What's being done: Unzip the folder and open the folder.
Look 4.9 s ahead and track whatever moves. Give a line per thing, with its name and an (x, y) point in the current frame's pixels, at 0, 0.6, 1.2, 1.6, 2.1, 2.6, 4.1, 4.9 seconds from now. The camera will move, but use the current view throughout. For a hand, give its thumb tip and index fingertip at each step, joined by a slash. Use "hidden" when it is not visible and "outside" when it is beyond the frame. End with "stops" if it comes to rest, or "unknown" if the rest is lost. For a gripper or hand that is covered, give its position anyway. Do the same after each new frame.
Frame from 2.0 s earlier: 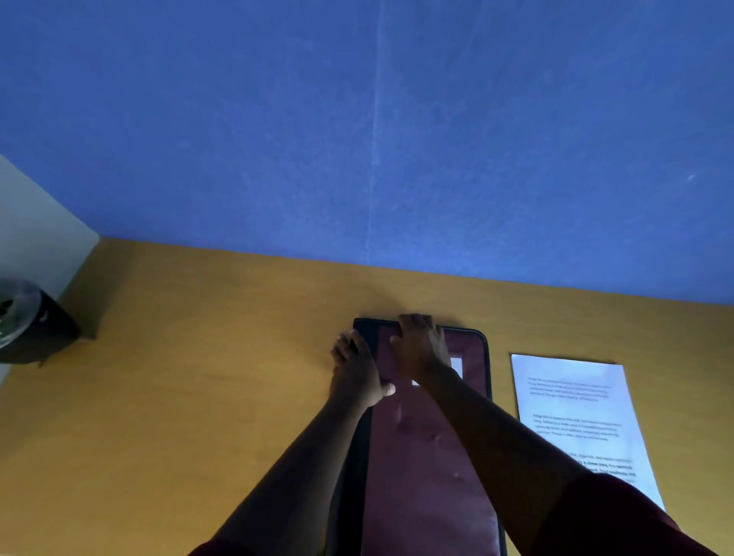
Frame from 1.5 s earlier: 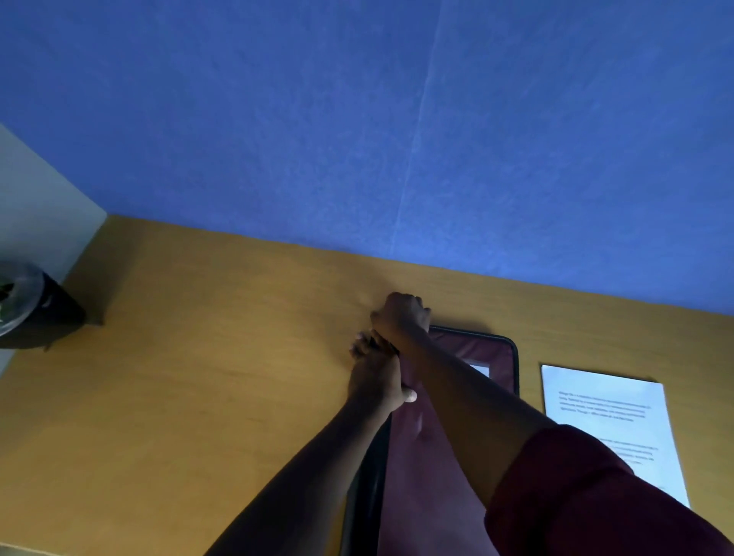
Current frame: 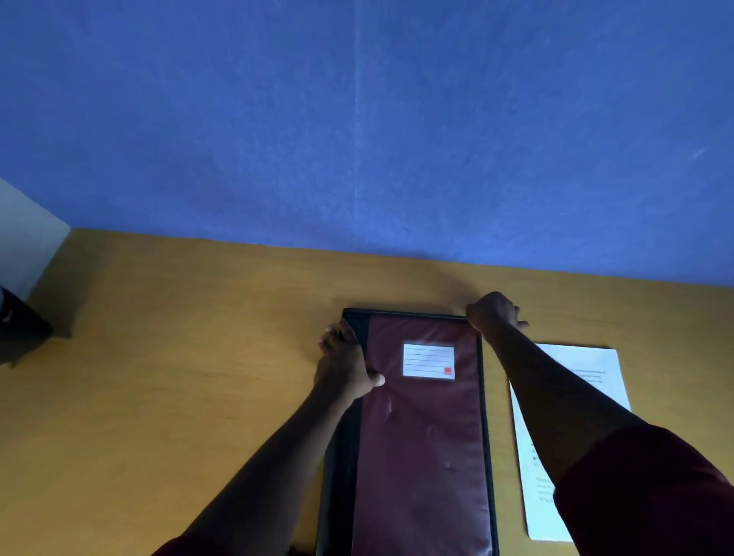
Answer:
left hand: (383, 377)/(335, 318) (385, 378)/(338, 319) (385, 378)/(338, 319) (383, 378)/(335, 324) (374, 420)/(328, 369) (366, 491)/(319, 439) outside/(317, 485) outside
right hand: (477, 315)/(482, 315) (483, 334)/(474, 314) (492, 332)/(483, 329) (502, 360)/(494, 357) (503, 400)/(496, 394) (510, 453)/(500, 447) outside outside

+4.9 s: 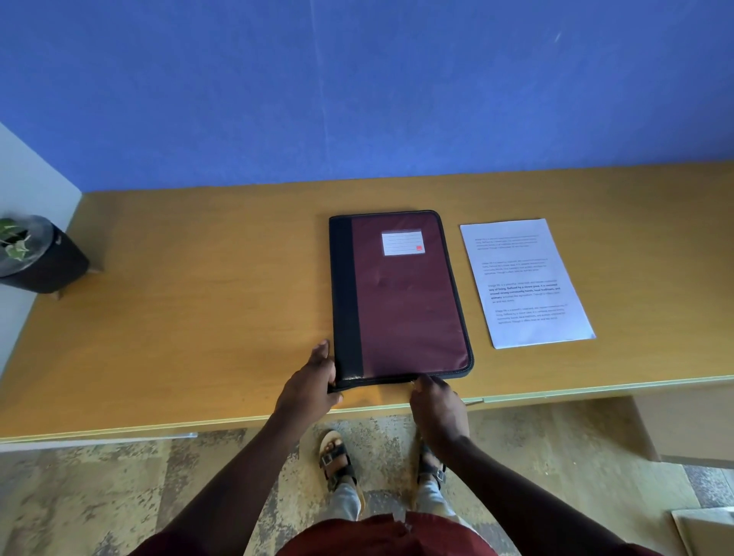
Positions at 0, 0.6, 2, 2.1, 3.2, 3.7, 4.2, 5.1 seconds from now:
maroon zip folder: (398, 293) (396, 293) (399, 294) (398, 292) (400, 288) (400, 287) (363, 291) (329, 303)
left hand: (340, 397)/(328, 384) (336, 389)/(330, 381) (448, 308)/(432, 275) (455, 303)/(438, 270) (468, 284)/(463, 245) (440, 251)/(431, 211) (309, 239)/(306, 189) (231, 298)/(202, 267)
right hand: (421, 390)/(416, 392) (340, 389)/(341, 395) (463, 300)/(458, 284) (460, 295)/(459, 276) (463, 275)/(458, 273) (446, 303)/(449, 278) (440, 312)/(448, 279) (435, 311)/(447, 279)

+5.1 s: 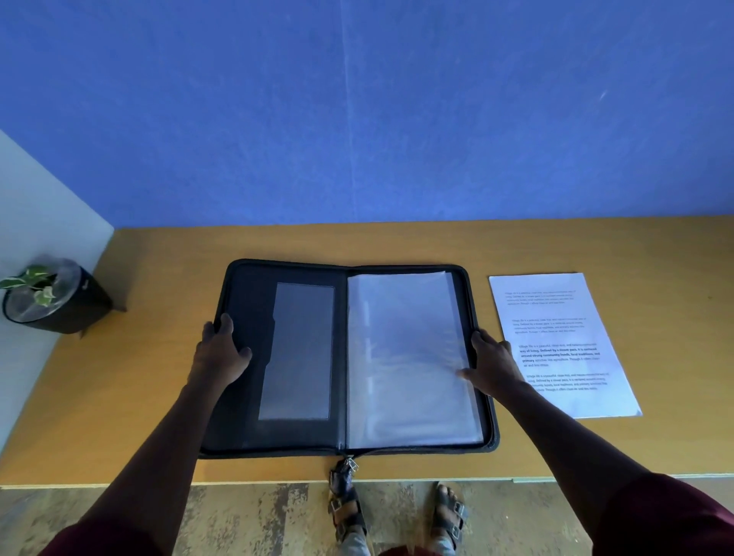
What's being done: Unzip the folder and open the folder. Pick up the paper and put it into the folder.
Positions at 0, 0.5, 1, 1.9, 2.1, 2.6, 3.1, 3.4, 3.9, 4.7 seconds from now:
stack of printed white paper: (560, 342) (560, 342) (560, 342) (560, 342) (560, 342) (563, 344) (567, 345) (566, 346) (566, 346) (599, 286)
left hand: (247, 350)/(220, 316) (267, 357)/(232, 325) (264, 358)/(238, 331) (492, 328)/(482, 299) (519, 335)/(508, 310) (527, 327)/(504, 313) (531, 315)/(526, 322) (544, 321)/(534, 319) (541, 326)/(539, 321) (576, 290)/(568, 280)
right hand: (460, 374)/(474, 338) (458, 375)/(476, 347) (458, 373)/(475, 343) (562, 343)/(576, 312) (582, 340)/(598, 311) (587, 350)/(599, 320) (587, 349)/(599, 319) (587, 348)/(600, 317) (587, 348)/(600, 317) (623, 305)/(624, 290)

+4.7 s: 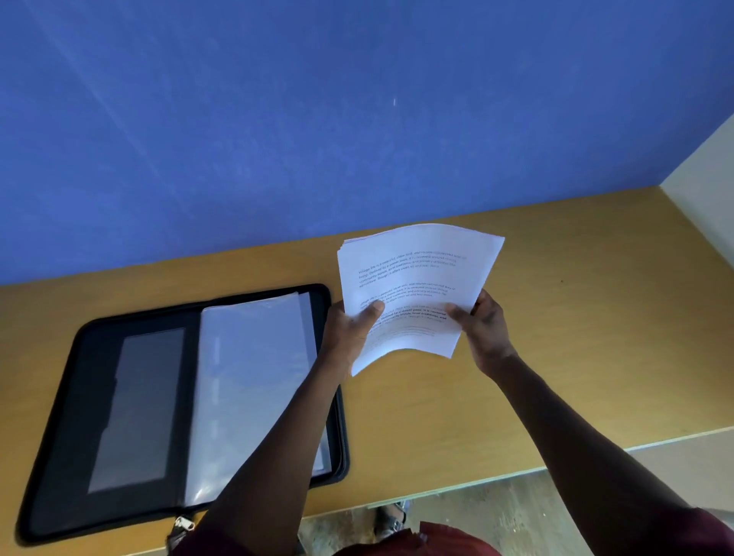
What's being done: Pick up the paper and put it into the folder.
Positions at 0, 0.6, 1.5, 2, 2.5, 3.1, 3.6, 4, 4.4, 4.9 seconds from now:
stack of printed white paper: (413, 295) (410, 306) (406, 306) (357, 319) (292, 295) (256, 208) (234, 199) (220, 203) (221, 220) (239, 236)
left hand: (383, 304)/(381, 294) (379, 325)/(381, 312) (372, 327)/(374, 318) (325, 340)/(329, 321) (260, 313)/(267, 297) (210, 314)/(218, 294) (224, 310)/(229, 309) (229, 313)/(233, 309) (229, 311)/(232, 311) (223, 311)/(226, 312)
right hand: (443, 310)/(445, 294) (435, 327)/(435, 318) (430, 330)/(430, 324) (388, 339)/(382, 325) (323, 310)/(322, 295) (285, 237)/(282, 223) (261, 226)/(258, 216) (247, 234)/(244, 225) (248, 248)/(244, 240) (264, 252)/(263, 244)

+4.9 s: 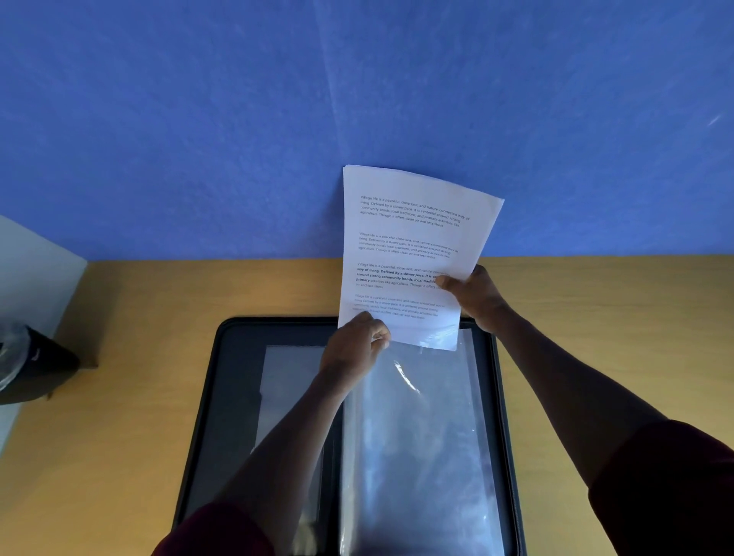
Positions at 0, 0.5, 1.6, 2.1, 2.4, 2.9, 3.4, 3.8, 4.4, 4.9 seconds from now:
stack of printed white paper: (411, 257) (418, 259) (409, 270) (408, 282) (406, 289) (406, 299) (408, 319) (407, 325) (408, 344) (408, 360)
left hand: (382, 341)/(386, 344) (354, 341)/(356, 342) (352, 336)/(355, 339) (386, 343)/(389, 331) (386, 338)/(391, 342) (407, 339)/(409, 342) (403, 331)/(408, 336) stops
right hand: (436, 280)/(435, 269) (444, 280)/(440, 268) (438, 284)/(434, 271) (436, 298)/(431, 283) (435, 304)/(431, 291) (439, 299)/(437, 288) (439, 314)/(434, 301) (444, 298)/(438, 286) (448, 296)/(446, 290) (451, 309)/(447, 300)

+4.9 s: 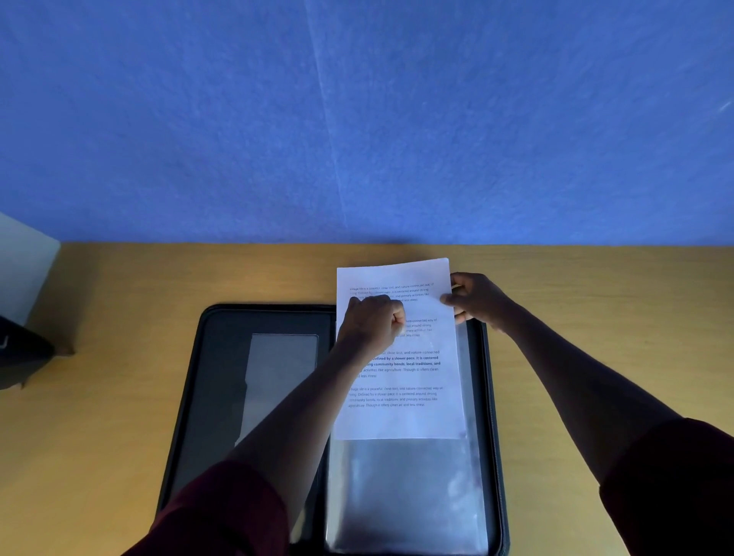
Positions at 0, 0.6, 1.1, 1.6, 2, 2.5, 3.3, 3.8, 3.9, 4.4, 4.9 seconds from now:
stack of printed white paper: (397, 350) (399, 369) (397, 377) (399, 406) (398, 414) (398, 437) stops
left hand: (392, 323)/(398, 327) (386, 321)/(395, 327) (386, 320)/(395, 324) (383, 321)/(393, 326) (386, 319)/(396, 325) (384, 323)/(395, 328) (373, 324)/(370, 320) (352, 338)/(353, 310) (355, 352)/(351, 316) (362, 402)/(348, 363) (335, 440)/(318, 399)
right hand: (442, 298)/(438, 289) (449, 303)/(438, 277) (444, 292)/(430, 287) (443, 310)/(429, 313) (418, 297)/(410, 307) (406, 301)/(410, 319) (441, 314)/(437, 308) (458, 344)/(457, 316) (457, 361)/(458, 325) (441, 420)/(456, 370) (437, 444)/(456, 391)

